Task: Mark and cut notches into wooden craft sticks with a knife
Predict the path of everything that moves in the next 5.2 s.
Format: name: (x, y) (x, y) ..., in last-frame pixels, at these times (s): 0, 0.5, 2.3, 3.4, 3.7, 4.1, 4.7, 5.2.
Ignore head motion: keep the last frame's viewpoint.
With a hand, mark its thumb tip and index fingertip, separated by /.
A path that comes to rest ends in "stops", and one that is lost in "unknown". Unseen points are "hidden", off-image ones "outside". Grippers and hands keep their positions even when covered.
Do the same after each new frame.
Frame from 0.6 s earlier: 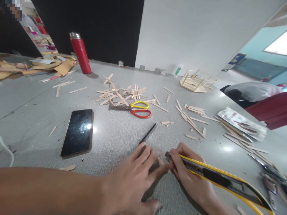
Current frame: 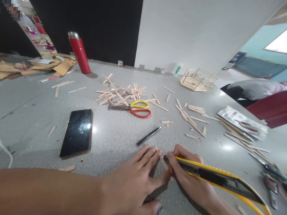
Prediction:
yellow and black utility knife: (217, 178) (214, 177) hidden (218, 173) (218, 175) (225, 171) (218, 177) (213, 177)
marked wooden craft stick: (165, 164) (164, 165) (162, 164) (159, 164) (161, 161) (166, 159) (163, 164) (163, 163)
left hand: (163, 208)/(172, 169) (163, 207)/(171, 170) (162, 208)/(168, 174) (158, 185)/(153, 186) (157, 176)/(158, 170) (155, 179)/(164, 175) (160, 186)/(171, 172) (163, 191)/(171, 171)

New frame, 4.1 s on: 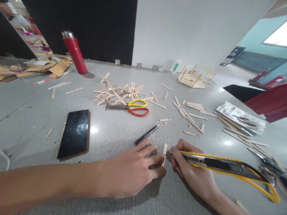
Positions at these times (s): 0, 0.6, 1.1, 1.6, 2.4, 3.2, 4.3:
yellow and black utility knife: (222, 166) (216, 172) (210, 173) (210, 172) (207, 172) (212, 171) (214, 175)
marked wooden craft stick: (164, 156) (162, 161) stops
left hand: (153, 177)/(163, 173) (159, 184)/(169, 170) (161, 188)/(169, 169) (162, 188)/(168, 167) (161, 184)/(166, 164) (157, 182)/(167, 164) (157, 182)/(167, 165)
right hand: (170, 145)/(178, 161) (166, 148)/(173, 161) (162, 150)/(168, 162) (162, 150)/(168, 162) (163, 150)/(171, 163) (162, 149)/(170, 163) (162, 151)/(172, 164)

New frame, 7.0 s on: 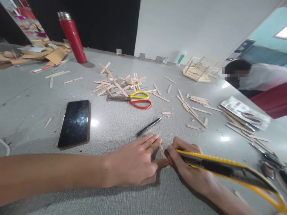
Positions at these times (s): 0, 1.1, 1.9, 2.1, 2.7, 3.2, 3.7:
yellow and black utility knife: (226, 169) (218, 148) (210, 169) (207, 170) (209, 171) (209, 171) (207, 175)
marked wooden craft stick: (163, 153) (156, 150) (155, 155) stops
left hand: (158, 174)/(165, 157) (150, 155)/(149, 162) (160, 179)/(156, 164) (159, 181)/(156, 165) (160, 183)/(159, 164) (160, 183)/(159, 164) (160, 181)/(160, 164)
right hand: (168, 144)/(178, 160) (182, 136)/(175, 139) (162, 148)/(167, 162) (161, 147)/(168, 163) stops

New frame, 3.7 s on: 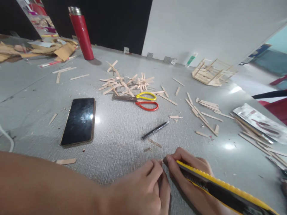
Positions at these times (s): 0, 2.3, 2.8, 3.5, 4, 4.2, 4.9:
yellow and black utility knife: (224, 193) (233, 189) (230, 180) (228, 179) (231, 190) (242, 196) (234, 185)
marked wooden craft stick: (161, 162) (161, 162) (157, 151) (158, 156) (159, 159) (160, 159) (169, 166)
left hand: (166, 191)/(167, 172) (161, 189)/(167, 172) (169, 189)/(160, 159) (167, 189)/(164, 159) (162, 189)/(169, 168) (166, 192)/(177, 164) (172, 203)/(179, 169)
right hand: (168, 155)/(174, 172) (166, 155)/(177, 173) (173, 148)/(174, 157) (173, 146)/(175, 157) (177, 152)/(174, 154) (176, 151)/(179, 168) (171, 152)/(178, 169)

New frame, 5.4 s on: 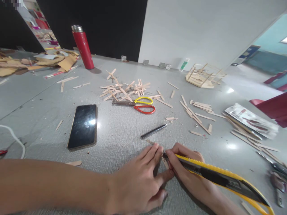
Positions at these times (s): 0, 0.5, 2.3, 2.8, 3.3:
yellow and black utility knife: (219, 177) hidden (218, 188) (221, 181) (219, 183)
left hand: (168, 192)/(174, 166) (163, 194)/(168, 166) (162, 192)/(163, 166) (163, 194)/(167, 166) (162, 192)/(164, 165)

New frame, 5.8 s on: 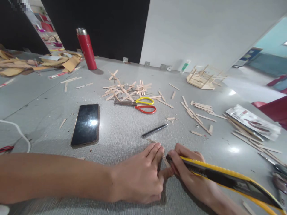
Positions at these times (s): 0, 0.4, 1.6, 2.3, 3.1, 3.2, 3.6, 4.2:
yellow and black utility knife: (225, 180) (219, 175) (222, 170) (218, 173) (219, 179) (219, 181) (224, 174) (219, 182)

